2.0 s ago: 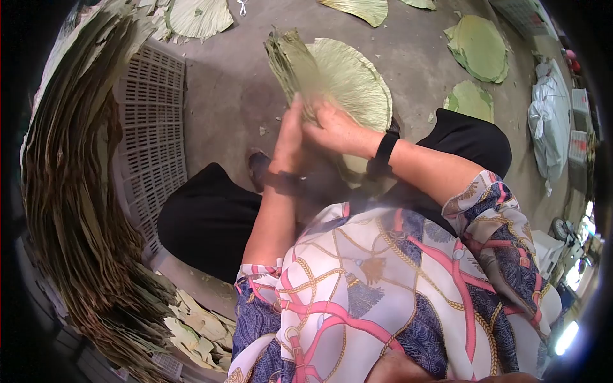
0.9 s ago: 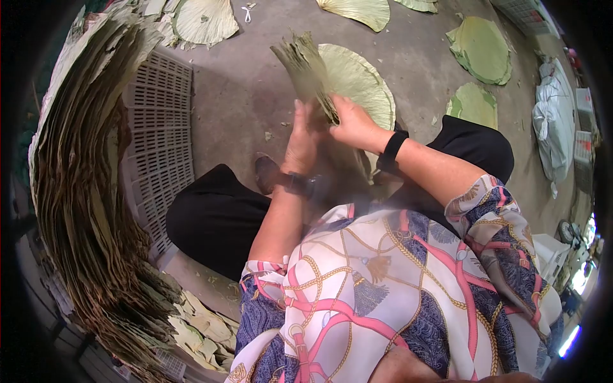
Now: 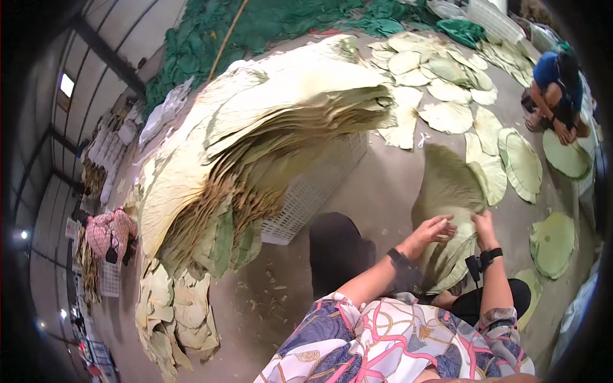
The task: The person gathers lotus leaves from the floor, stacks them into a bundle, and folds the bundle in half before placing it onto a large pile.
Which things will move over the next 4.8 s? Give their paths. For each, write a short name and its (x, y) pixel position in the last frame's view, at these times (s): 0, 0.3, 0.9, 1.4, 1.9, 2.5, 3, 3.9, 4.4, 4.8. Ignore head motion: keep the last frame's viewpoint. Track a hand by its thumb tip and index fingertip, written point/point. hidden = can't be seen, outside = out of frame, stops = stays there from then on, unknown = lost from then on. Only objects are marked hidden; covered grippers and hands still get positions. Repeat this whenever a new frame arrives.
bundle of pale folded lotus leaves: (448, 206) (466, 202) (447, 175) (419, 196) (445, 195) (444, 58) (258, 7) (314, 63) stops
left hand: (445, 220)/(454, 217) (457, 240)/(467, 237) (438, 217)/(446, 214) (405, 204)/(412, 200) (398, 189)/(412, 189) (421, 218)/(429, 209) (420, 219)/(425, 207) (424, 223)/(426, 209) (422, 216)/(424, 201) (423, 204)/(426, 194)
right hand: (471, 218)/(469, 214) (484, 209)/(483, 205) (478, 200)/(471, 198) (466, 218)/(448, 218) (469, 218)/(467, 209) (496, 58)/(474, 39) outside (274, 68)/(271, 88) (306, 14)/(291, 22) (444, 117)/(429, 111)

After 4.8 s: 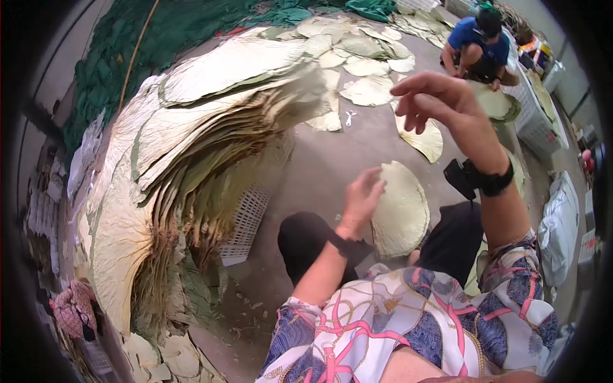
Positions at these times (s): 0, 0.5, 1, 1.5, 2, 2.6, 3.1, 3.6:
stack of cream-colored lotus leaves: (400, 211) (400, 211) (400, 211) (400, 211) (400, 211) (400, 211) (402, 204) (428, 164)
left hand: (381, 182)/(380, 171) (373, 165)/(372, 153) (370, 198)/(369, 173) (341, 204)/(339, 197) (339, 187)/(343, 190) (352, 192)/(350, 194) (357, 177)/(354, 181) (368, 173)/(365, 175)
right hand: (419, 97)/(397, 92) (580, 275)/(589, 167) (538, 240)/(532, 213) (481, 216)/(474, 211) (447, 224)/(446, 220) (418, 223)/(426, 226) (416, 209)/(417, 206) (441, 182)/(442, 179)

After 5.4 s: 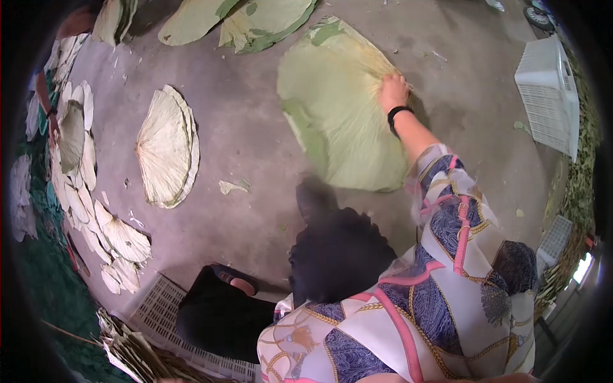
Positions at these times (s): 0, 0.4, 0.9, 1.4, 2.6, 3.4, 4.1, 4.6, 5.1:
bundle of green lotus leaves: (343, 110) (332, 132) (218, 285) (251, 240) (262, 240) (229, 244) (266, 229) (244, 229) (239, 243)
folded green lotus leaf: hidden hidden hidden hidden (348, 95) (325, 95) hidden hidden hidden
folded green lotus leaf: hidden hidden hidden hidden hidden hidden (343, 92) (325, 106) (196, 177)
left hand: outside/(151, 357) (245, 254)/(237, 229) (256, 260)/(247, 228) (252, 270)/(255, 253) (243, 266)/(244, 250) (244, 274)/(243, 260) (242, 266)/(245, 248) (242, 273)/(243, 252) (244, 264)/(243, 233)
right hand: (381, 93)/(384, 82) (370, 96)/(378, 93) (273, 239)/(257, 234) (388, 104)/(400, 90) (306, 133)/(304, 119) (376, 81)/(378, 78) (310, 119)/(310, 104) (374, 105)/(388, 97) (265, 216)/(251, 218)

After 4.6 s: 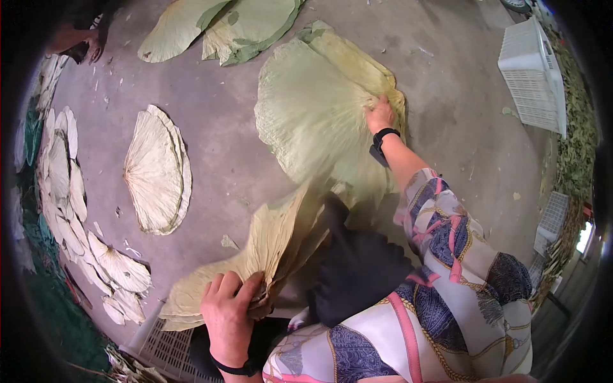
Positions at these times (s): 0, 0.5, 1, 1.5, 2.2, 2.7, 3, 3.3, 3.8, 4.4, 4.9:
bundle of green lotus leaves: (261, 257) (260, 266) (277, 243) (255, 247) (231, 245) (259, 242) (246, 242) (225, 263) (206, 277) (229, 296) (226, 286)
folded green lotus leaf: (318, 113) (197, 203) hidden hidden hidden hidden hidden hidden hidden hidden hidden
folded green lotus leaf: hidden (345, 108) (345, 108) (327, 112) (215, 229) hidden hidden hidden hidden hidden hidden
folded green lotus leaf: hidden hidden hidden hidden (341, 98) (341, 98) (332, 103) (314, 113) (201, 235) hidden hidden
left hand: (258, 300)/(256, 278) (258, 290)/(255, 258) (254, 291)/(255, 275) (253, 292)/(255, 282) (251, 284)/(241, 262) (247, 287)/(250, 265) (254, 290)/(252, 269) (249, 304)/(247, 291) (237, 309)/(230, 284) (232, 313)/(230, 300) (236, 319)/(222, 308)
right hand: (366, 107)/(380, 98) (276, 236)/(261, 240) (347, 100)/(354, 83) (380, 106)/(396, 100) (263, 267)/(249, 263) (371, 77)/(386, 64) (370, 96)/(386, 81) (369, 104)/(372, 102) (247, 269)/(232, 275) (232, 79)/(244, 45) (235, 59)/(249, 32)

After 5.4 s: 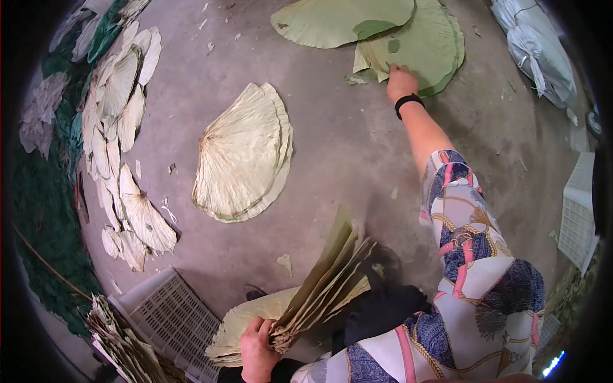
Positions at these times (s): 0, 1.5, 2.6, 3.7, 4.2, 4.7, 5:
bundle of green lotus leaves: (292, 304) (281, 358) (266, 341) (268, 335) (266, 340) (269, 346) (271, 349)
green lotus leaf with dark patch: (414, 50) (335, 231) (274, 300) hidden hidden hidden hidden
folded green lotus leaf: hidden (402, 165) (402, 165) (345, 204) (291, 285) (274, 329) (273, 335)
left hand: (287, 339)/(276, 326) (283, 374)/(287, 368) (279, 370)/(277, 353) (279, 364)/(281, 355) (291, 366)/(292, 361) (286, 363)/(285, 351) (293, 366)/(292, 362)
right hand: (395, 80)/(396, 71) (369, 189)/(364, 178) (289, 348)/(285, 347) (373, 156)/(379, 134) (298, 245)/(293, 231) (301, 356)/(296, 352) (310, 354)/(304, 351)

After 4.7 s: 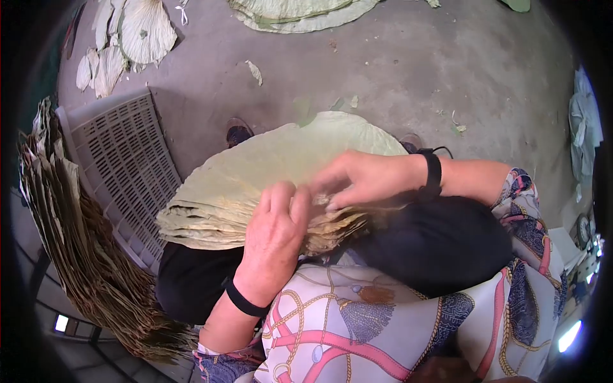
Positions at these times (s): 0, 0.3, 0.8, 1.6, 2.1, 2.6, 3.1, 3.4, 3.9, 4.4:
bundle of green lotus leaves: (278, 182) (275, 191) (309, 170) (250, 211) (245, 153) (235, 207) (238, 191) (253, 180) (244, 200) (224, 204)
folded green lotus leaf: (297, 153) (289, 166) hidden hidden hidden hidden hidden hidden hidden hidden
left hand: (295, 222)/(306, 197) (301, 233)/(305, 223) (301, 238)/(315, 224) (163, 237)/(166, 197) (234, 204)/(252, 180) (215, 194)/(234, 169) (213, 190)/(224, 167) (217, 182)/(230, 160) (244, 188)/(253, 174) (262, 189)/(260, 170)
right hand: (331, 211)/(321, 204) (348, 210)/(328, 209) (427, 150)/(411, 136) unknown

